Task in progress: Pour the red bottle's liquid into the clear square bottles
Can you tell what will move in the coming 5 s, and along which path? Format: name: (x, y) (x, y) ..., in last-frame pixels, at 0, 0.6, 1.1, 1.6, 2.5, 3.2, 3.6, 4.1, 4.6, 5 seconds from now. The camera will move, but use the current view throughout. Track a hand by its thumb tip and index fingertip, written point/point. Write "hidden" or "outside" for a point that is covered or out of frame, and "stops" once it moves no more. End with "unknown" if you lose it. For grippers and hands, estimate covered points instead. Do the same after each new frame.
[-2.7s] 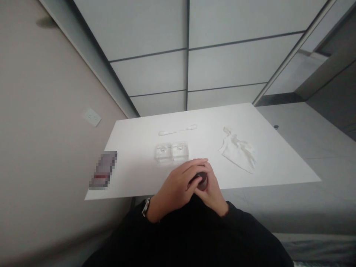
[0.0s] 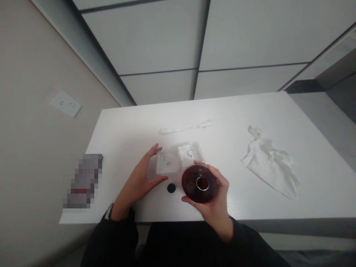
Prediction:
dark red round bottle: (200, 184) (200, 180) (202, 187) (199, 186) (218, 181) (221, 179) stops
clear square glass bottle: (165, 163) (163, 164) (159, 169) (161, 175) (151, 167) (154, 161) stops
large white tissue: (271, 165) (271, 165) (271, 165) (271, 165) (271, 165) (263, 167) (229, 207) (183, 187) (181, 180) (218, 209)
left hand: (167, 175)/(158, 145) (167, 174)/(158, 152) (162, 177)/(148, 155) (163, 181)/(146, 156) (155, 176)/(141, 153) (157, 169)/(146, 150) stops
right hand: (182, 197)/(208, 167) (182, 191)/(206, 161) (187, 195)/(211, 165) (186, 195)/(203, 165) (203, 190)/(232, 162) (264, 190)/(264, 174) (236, 230)/(228, 230) (185, 214)/(177, 187) (173, 200)/(174, 175) (203, 239)/(211, 204)

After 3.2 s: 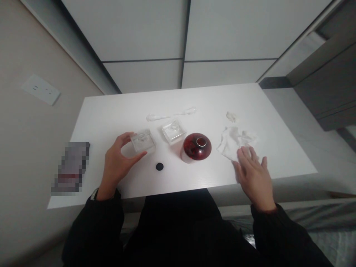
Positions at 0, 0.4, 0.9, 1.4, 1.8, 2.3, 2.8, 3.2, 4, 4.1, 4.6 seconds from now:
dark red round bottle: (195, 148) (195, 148) (195, 148) (195, 148) (195, 148) (195, 148) (195, 148) (191, 151) (177, 157) stops
clear square glass bottle: (141, 142) (142, 142) (142, 142) (142, 142) (142, 143) (142, 143) (143, 145) (146, 145) (147, 144) (148, 145) (152, 145)
large white tissue: (235, 145) (207, 177) (169, 164) (166, 158) (197, 177) (259, 157) (267, 158) stops
left hand: (145, 151)/(133, 134) (145, 151)/(134, 135) (146, 152)/(134, 135) (147, 152)/(135, 135) (146, 152)/(135, 135) (146, 152)/(135, 135) (147, 154)/(134, 136) (150, 157)/(135, 135) (145, 152)/(141, 129) (146, 152)/(142, 129) (151, 153)/(149, 131)
right hand: (234, 162)/(235, 150) (212, 193)/(206, 194) (171, 188)/(163, 165) (161, 178)/(161, 155) (186, 204)/(192, 175) (237, 174)/(245, 156) (240, 169)/(244, 160) (183, 162)/(199, 135) (169, 169)/(184, 143) stops

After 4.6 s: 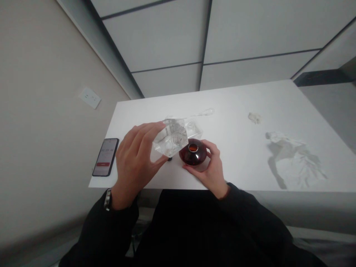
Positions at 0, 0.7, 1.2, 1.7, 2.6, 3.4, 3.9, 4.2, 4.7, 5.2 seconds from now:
clear square glass bottle: (170, 139) (174, 136) (174, 134) (174, 134) (175, 133) stops
left hand: (169, 146)/(168, 126) (174, 146)/(173, 127) (173, 144)/(171, 131) (172, 144)/(174, 130) (173, 144)/(176, 131) (172, 144)/(178, 132) (172, 144)/(178, 132) stops

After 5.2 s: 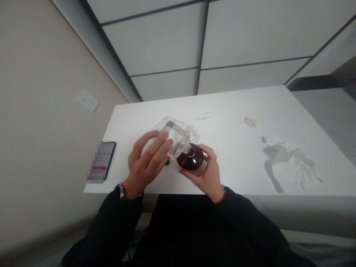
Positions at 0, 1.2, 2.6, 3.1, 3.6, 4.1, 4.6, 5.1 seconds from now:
dark red round bottle: (191, 159) (191, 158) (191, 159) (191, 159) (191, 158) (191, 158) (191, 159) (201, 161)
right hand: (179, 170)/(197, 146) (179, 170)/(198, 146) (179, 170)/(197, 146) (179, 170)/(197, 146) (179, 171)/(197, 147) (179, 171)/(197, 146) (181, 178)/(198, 147) (188, 171)/(205, 150)

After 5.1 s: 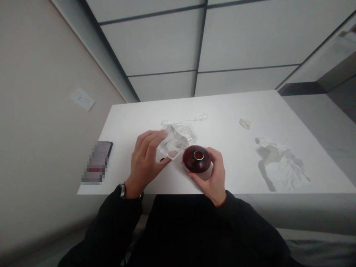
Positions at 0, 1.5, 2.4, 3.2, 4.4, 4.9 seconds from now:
dark red round bottle: (197, 161) (222, 136) stops
clear square glass bottle: (173, 142) (161, 142) hidden hidden hidden hidden
clear square glass bottle: (189, 134) (189, 134) (189, 135) (181, 120) (185, 123) (184, 119)
large white tissue: (283, 166) (283, 166) (278, 166) (188, 153) (198, 162) (183, 151)
left hand: (171, 150)/(168, 134) (162, 151)/(153, 136) (187, 145)/(185, 117) (179, 129)/(177, 103) (182, 131)/(181, 106) (181, 128)/(181, 102)
right hand: (186, 171)/(202, 150) (215, 145)/(231, 126) (275, 180)/(272, 176) (180, 168)/(180, 156) (200, 180)/(205, 159) (180, 175)/(178, 157)

